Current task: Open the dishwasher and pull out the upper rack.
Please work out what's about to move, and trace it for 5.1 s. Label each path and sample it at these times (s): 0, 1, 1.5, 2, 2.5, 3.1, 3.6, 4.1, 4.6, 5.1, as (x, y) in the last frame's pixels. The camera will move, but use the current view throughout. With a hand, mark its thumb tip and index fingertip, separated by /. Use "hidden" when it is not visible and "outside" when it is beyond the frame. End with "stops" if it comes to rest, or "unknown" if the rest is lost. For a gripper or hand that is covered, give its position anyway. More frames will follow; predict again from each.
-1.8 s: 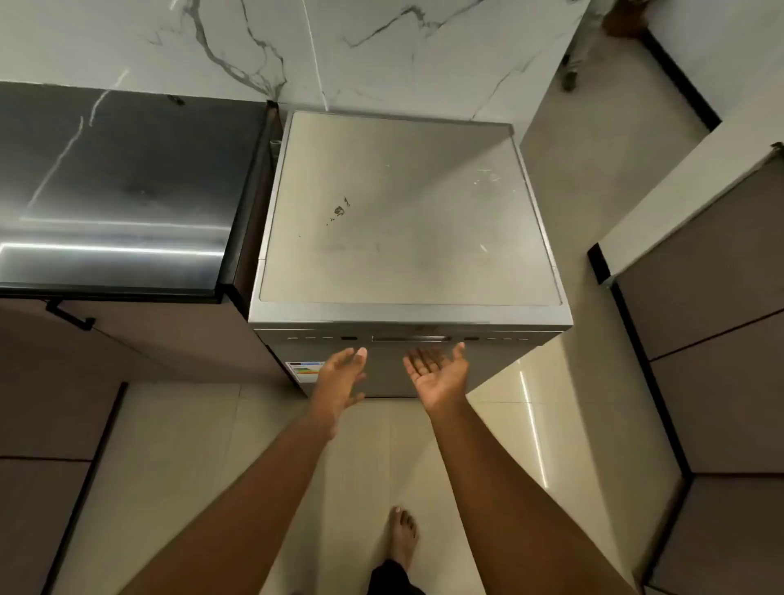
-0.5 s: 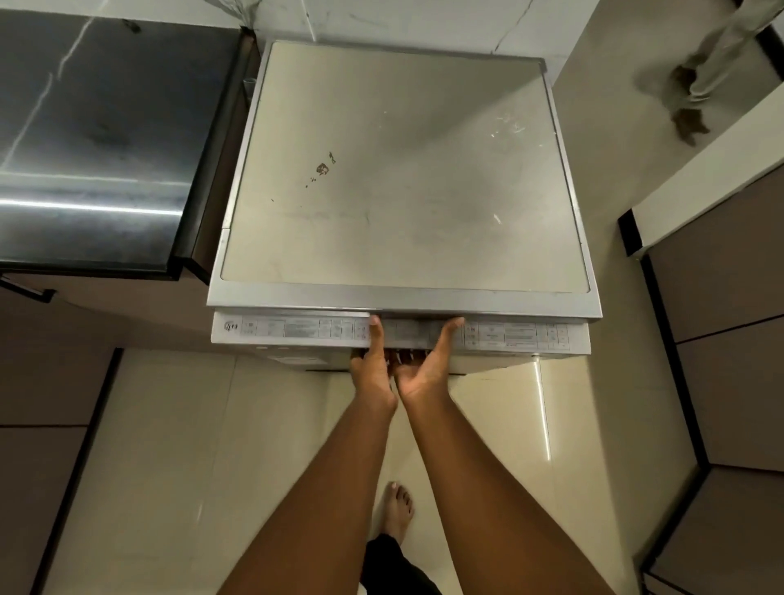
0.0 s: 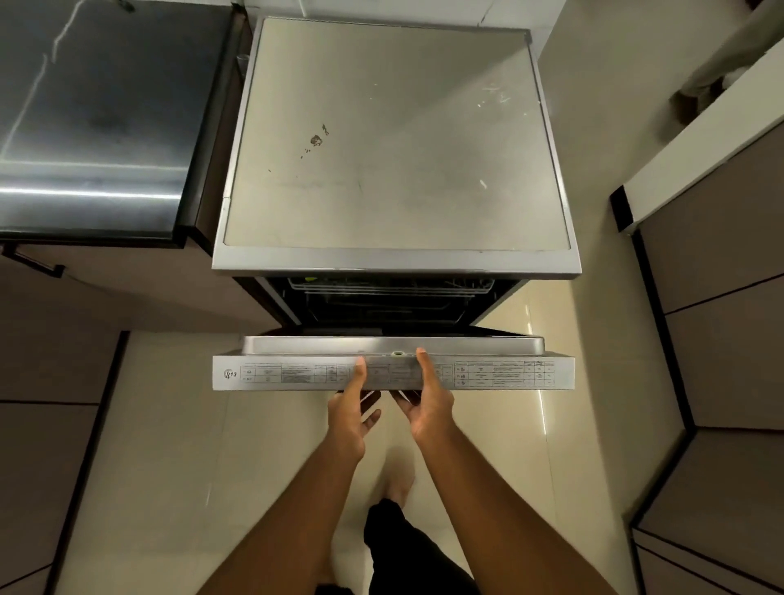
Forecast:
silver dishwasher door: (394, 358) (386, 440) (387, 453) (388, 438) (386, 430) (380, 437) stops
left hand: (363, 363)/(366, 378) (314, 500)/(307, 503) (323, 554)/(322, 554) (333, 552)/(332, 549) (335, 542)/(336, 540) (334, 545)/(336, 544) outside/(308, 582) (307, 543)/(305, 518) (317, 414)/(313, 396) (302, 323)/(305, 306)
right hand: (413, 356)/(420, 368) (406, 495)/(427, 495) (400, 557)/(412, 559) (394, 550)/(405, 550) (393, 543)/(403, 542) (388, 548)/(387, 554) (368, 574)/(372, 565) (379, 535)/(386, 519) (382, 405)/(390, 392) (359, 332)/(375, 312)

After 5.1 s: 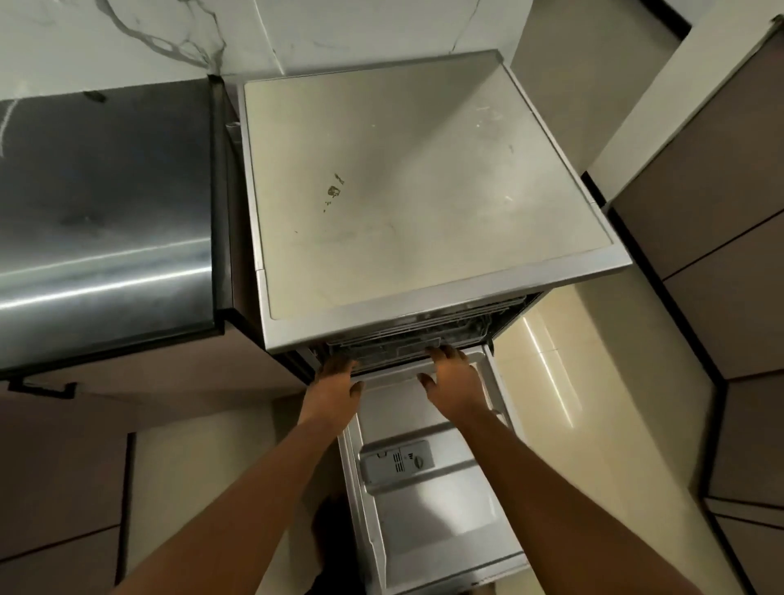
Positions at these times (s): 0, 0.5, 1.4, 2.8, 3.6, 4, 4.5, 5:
gray wire upper dish rack: (423, 329) (400, 341) (428, 331) (467, 411) (485, 459) (501, 491) (513, 520) (509, 527)
left hand: (361, 380)/(357, 361) (368, 359)/(362, 343) (393, 393)/(380, 360) (406, 491)/(413, 474) (416, 568)/(428, 542) outside/(436, 576) outside/(433, 591) outside
right hand: (421, 374)/(429, 348) (443, 338)/(429, 322) (454, 375)/(443, 336) (484, 461)/(476, 451) (510, 530)/(498, 519) (519, 559)/(507, 548) (511, 582)/(502, 568) (519, 588)/(504, 567)

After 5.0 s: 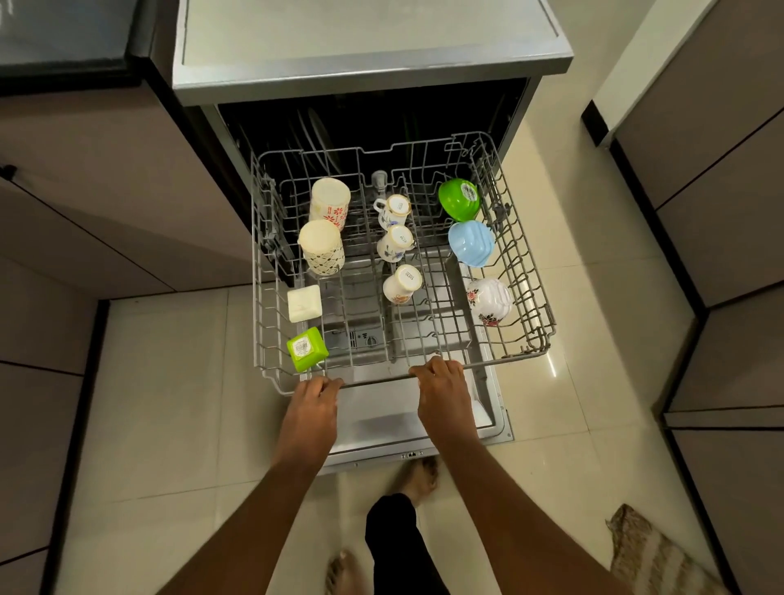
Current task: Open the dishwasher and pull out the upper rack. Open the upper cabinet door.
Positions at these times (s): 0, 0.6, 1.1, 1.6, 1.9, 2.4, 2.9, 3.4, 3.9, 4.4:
gray wire upper dish rack: (394, 260) (370, 272) stops
left hand: (327, 411)/(336, 388) (304, 396)/(302, 359) outside unknown
right hand: (427, 389)/(416, 371) (399, 399)/(387, 358) (82, 263)/(170, 155) unknown

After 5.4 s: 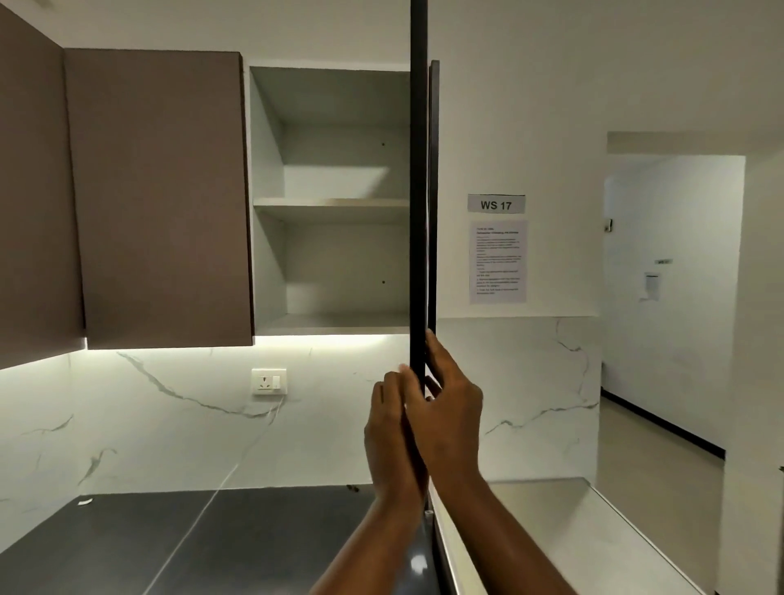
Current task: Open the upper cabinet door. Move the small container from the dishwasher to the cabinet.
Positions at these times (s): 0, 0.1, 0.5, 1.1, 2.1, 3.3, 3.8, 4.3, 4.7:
brown cabinet door with paper drawing: (419, 190) (432, 192) (459, 189) (455, 196) (511, 248) stops
left hand: (427, 390)/(422, 379) (451, 389)/(435, 383) (517, 401)/(492, 382) (535, 413)/(514, 373) (413, 575)/(387, 501) outside outside outside outside
right hand: (402, 366)/(424, 330) (431, 370)/(447, 331) (494, 367)/(514, 334) (516, 371)/(532, 342) (466, 544)/(500, 497) outside outside outside outside

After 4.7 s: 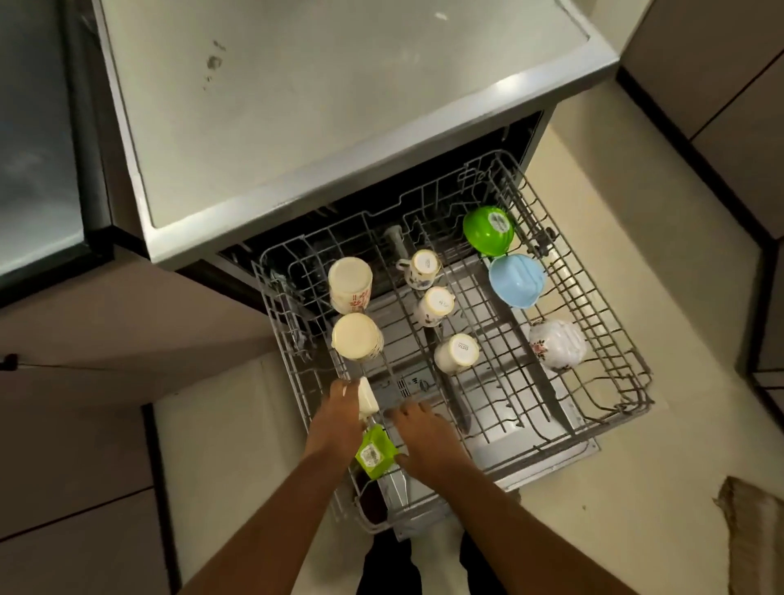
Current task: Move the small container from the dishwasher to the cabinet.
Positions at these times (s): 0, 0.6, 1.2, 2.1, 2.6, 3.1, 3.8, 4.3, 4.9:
small white square container: (365, 397) (369, 396) (376, 407) outside hidden hidden hidden hidden hidden
small green square container: (376, 451) (368, 459) (432, 436) outside hidden hidden hidden hidden hidden
left hand: (359, 424)/(357, 381) (356, 407)/(356, 371) (383, 435)/(371, 375) outside unknown
right hand: (396, 454)/(391, 413) (394, 465)/(363, 424) (425, 468)/(434, 414) outside unknown

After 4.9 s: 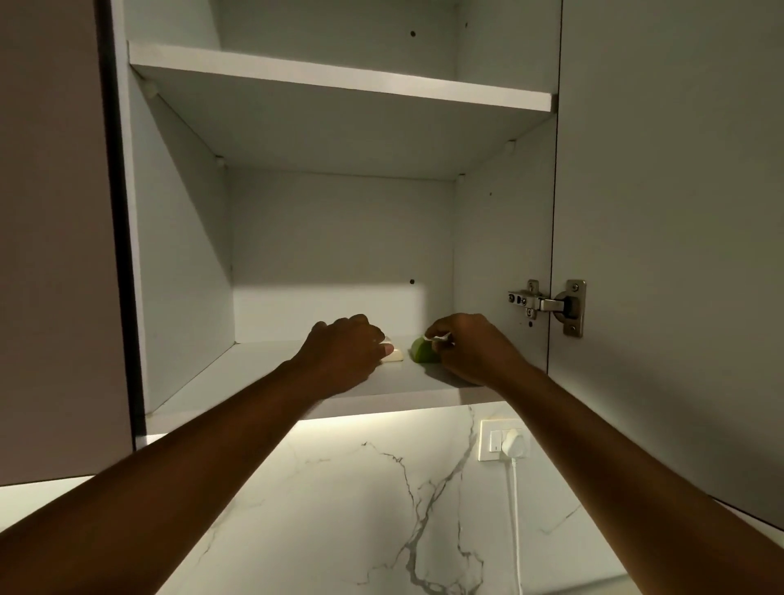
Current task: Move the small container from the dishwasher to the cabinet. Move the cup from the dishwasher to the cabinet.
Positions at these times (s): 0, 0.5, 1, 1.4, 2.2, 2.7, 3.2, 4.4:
small white square container: (391, 352) (408, 341) (410, 339) (400, 338) (400, 338) (400, 338) (400, 338) hidden
small green square container: (424, 351) (429, 336) (426, 333) (437, 333) (437, 333) (437, 333) (437, 333) hidden
left hand: (386, 343)/(382, 337) (389, 342)/(389, 338) (394, 340)/(390, 337) (388, 330)/(386, 318) (412, 523)/(391, 461) unknown
right hand: (436, 343)/(428, 334) (437, 340)/(442, 346) (434, 338)/(437, 337) (449, 331)/(445, 320) (516, 480)/(523, 436) unknown

